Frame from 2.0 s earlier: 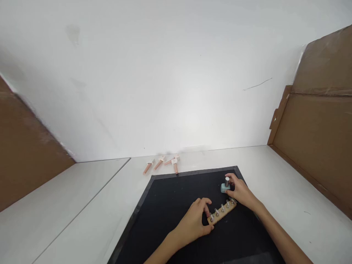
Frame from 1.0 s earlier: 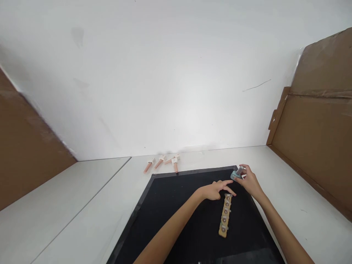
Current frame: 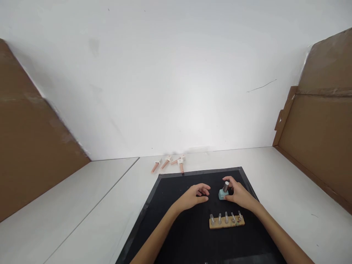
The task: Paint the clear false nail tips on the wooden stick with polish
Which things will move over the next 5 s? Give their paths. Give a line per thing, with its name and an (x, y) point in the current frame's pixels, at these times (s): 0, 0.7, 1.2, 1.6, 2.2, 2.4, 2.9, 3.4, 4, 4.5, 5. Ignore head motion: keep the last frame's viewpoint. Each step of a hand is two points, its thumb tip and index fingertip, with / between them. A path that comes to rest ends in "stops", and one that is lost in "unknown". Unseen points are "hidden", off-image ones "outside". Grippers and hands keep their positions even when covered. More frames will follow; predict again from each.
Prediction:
wooden stick with clear false nail tips: (227, 221) (227, 221) (227, 221) (227, 221) (227, 221) (227, 221) (226, 218) (225, 216) (225, 193) (228, 190) (225, 190)
teal nail polish bottle: (223, 194) (216, 190) (216, 185) (216, 186) (211, 186) stops
silver polish cap with brush: (226, 186) (217, 184) (221, 177) (222, 177) (220, 179) (219, 179) (222, 177) (223, 175) (233, 163) (235, 166) (237, 160)
left hand: (208, 198)/(211, 190) (217, 195)/(216, 192) (216, 193)/(216, 190) (217, 194)/(216, 191) (199, 224)/(201, 205) (209, 231)/(207, 212) (207, 224)/(207, 212) (207, 219)/(206, 209) (206, 183)/(204, 185) (212, 187)/(210, 185) (210, 189)/(207, 185)
right hand: (226, 196)/(222, 182) (218, 181)/(217, 185) (223, 175)/(219, 175) (224, 176)/(220, 175) (222, 176)/(218, 176) (220, 177)/(217, 177) (223, 174)/(220, 174) (225, 172)/(223, 172) (236, 163)/(237, 163) (237, 165)/(239, 169) (241, 161)/(242, 161)

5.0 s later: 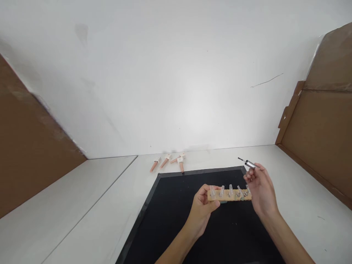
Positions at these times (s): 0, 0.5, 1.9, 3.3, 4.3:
wooden stick with clear false nail tips: (230, 194) (224, 201) (224, 202) (225, 201) (226, 204)
silver polish cap with brush: (250, 164) (228, 162) (217, 178) (214, 183) (215, 182)
left hand: (221, 201)/(215, 193) (213, 209)/(208, 195) (211, 210)/(207, 194) (212, 207)/(209, 192) (212, 210)/(207, 196)
right hand: (255, 166)/(256, 166) (228, 157)/(228, 157) (214, 175)/(215, 176) (210, 181)/(213, 186) (211, 179)/(213, 182)

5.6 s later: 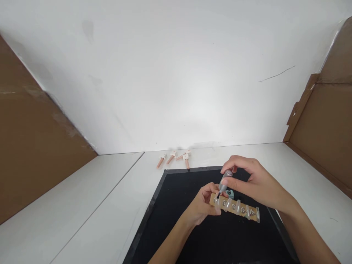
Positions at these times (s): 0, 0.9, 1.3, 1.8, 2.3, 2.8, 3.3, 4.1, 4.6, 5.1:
wooden stick with clear false nail tips: (235, 207) (230, 208) (232, 208) (231, 207) (232, 210) (234, 211) (232, 214) stops
silver polish cap with brush: (225, 180) (227, 191) (222, 191) (223, 189) (224, 185) (223, 189) (225, 187) (224, 185) (222, 193) (221, 193)
left hand: (221, 217)/(218, 198) (217, 214)/(214, 195) (220, 215)/(216, 195) (219, 215)/(214, 197) (219, 219)/(217, 198) (222, 220)/(219, 200) stops
right hand: (222, 178)/(224, 181) (226, 193)/(223, 199) (221, 190)/(218, 199) (220, 189)/(223, 196) (220, 184)/(223, 190) (220, 188)/(223, 196) (220, 186)/(225, 194) (221, 184)/(226, 192) (216, 192)/(222, 201) (216, 191)/(225, 201)

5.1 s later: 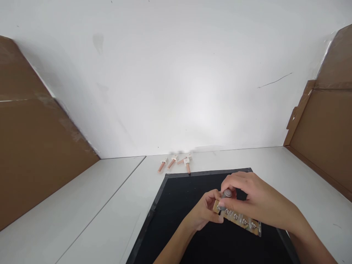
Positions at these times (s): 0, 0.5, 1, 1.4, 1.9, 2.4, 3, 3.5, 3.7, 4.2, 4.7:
silver polish cap with brush: (225, 198) (227, 190) (225, 194) (229, 188) (231, 185) (240, 187) (224, 192) (224, 191) (224, 190) stops
left hand: (225, 225)/(222, 205) (222, 227)/(220, 207) (222, 227)/(220, 206) (221, 229)/(218, 207) (220, 226)/(217, 207) (219, 222)/(215, 205) (218, 220)/(214, 204) (218, 221)/(215, 205) (218, 224)/(215, 205) (217, 223)/(216, 204) (219, 226)/(217, 205)
right hand: (221, 196)/(229, 205) (226, 189)/(231, 198) (221, 192)/(226, 200) (227, 186)/(231, 193) (235, 187)/(229, 192) (236, 182)/(244, 192) (217, 194)/(221, 199) (217, 193)/(221, 198) (218, 191)/(221, 196) (220, 193)/(225, 198) (220, 190)/(225, 197)

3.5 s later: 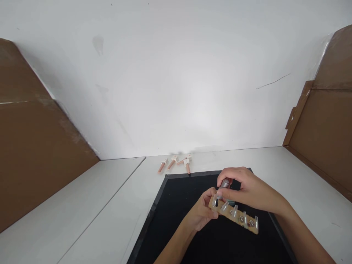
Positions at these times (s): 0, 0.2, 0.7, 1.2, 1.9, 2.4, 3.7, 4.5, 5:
left hand: (218, 217)/(215, 202) (219, 219)/(216, 202) (218, 219)/(216, 201) (219, 222)/(217, 202) (218, 221)/(217, 203) (221, 218)/(218, 201) (220, 224)/(217, 204) (219, 226)/(216, 205) (218, 227)/(215, 205)

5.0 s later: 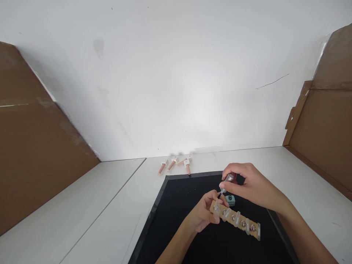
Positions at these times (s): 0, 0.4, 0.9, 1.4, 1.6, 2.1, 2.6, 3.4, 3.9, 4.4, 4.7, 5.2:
wooden stick with clear false nail tips: (235, 219) (235, 218) (234, 218) (234, 221) (234, 222) (235, 222) (235, 222) (234, 226) (232, 234) (236, 228) stops
silver polish cap with brush: (227, 182) (227, 182) (227, 184) (225, 186) (226, 184) (225, 187) (225, 185) (223, 183) (230, 181) (225, 193) stops
left hand: (220, 226)/(217, 205) (220, 225)/(217, 204) (219, 225)/(216, 205) (219, 226)/(217, 204) (217, 228)/(216, 205) (218, 228)/(218, 206) (219, 229)/(218, 207) (214, 230)/(216, 208) (211, 233)/(216, 212) (219, 224)/(228, 211) (218, 224)/(224, 209) (217, 223)/(224, 207)
right hand: (220, 183)/(227, 189) (219, 183)/(226, 190) (219, 185)/(226, 191) (218, 189)/(224, 194) (218, 184)/(222, 191) (217, 189)/(223, 193) (217, 188)/(222, 192) (217, 187)/(220, 191) (224, 181)/(225, 183) (219, 197)/(226, 197) stops

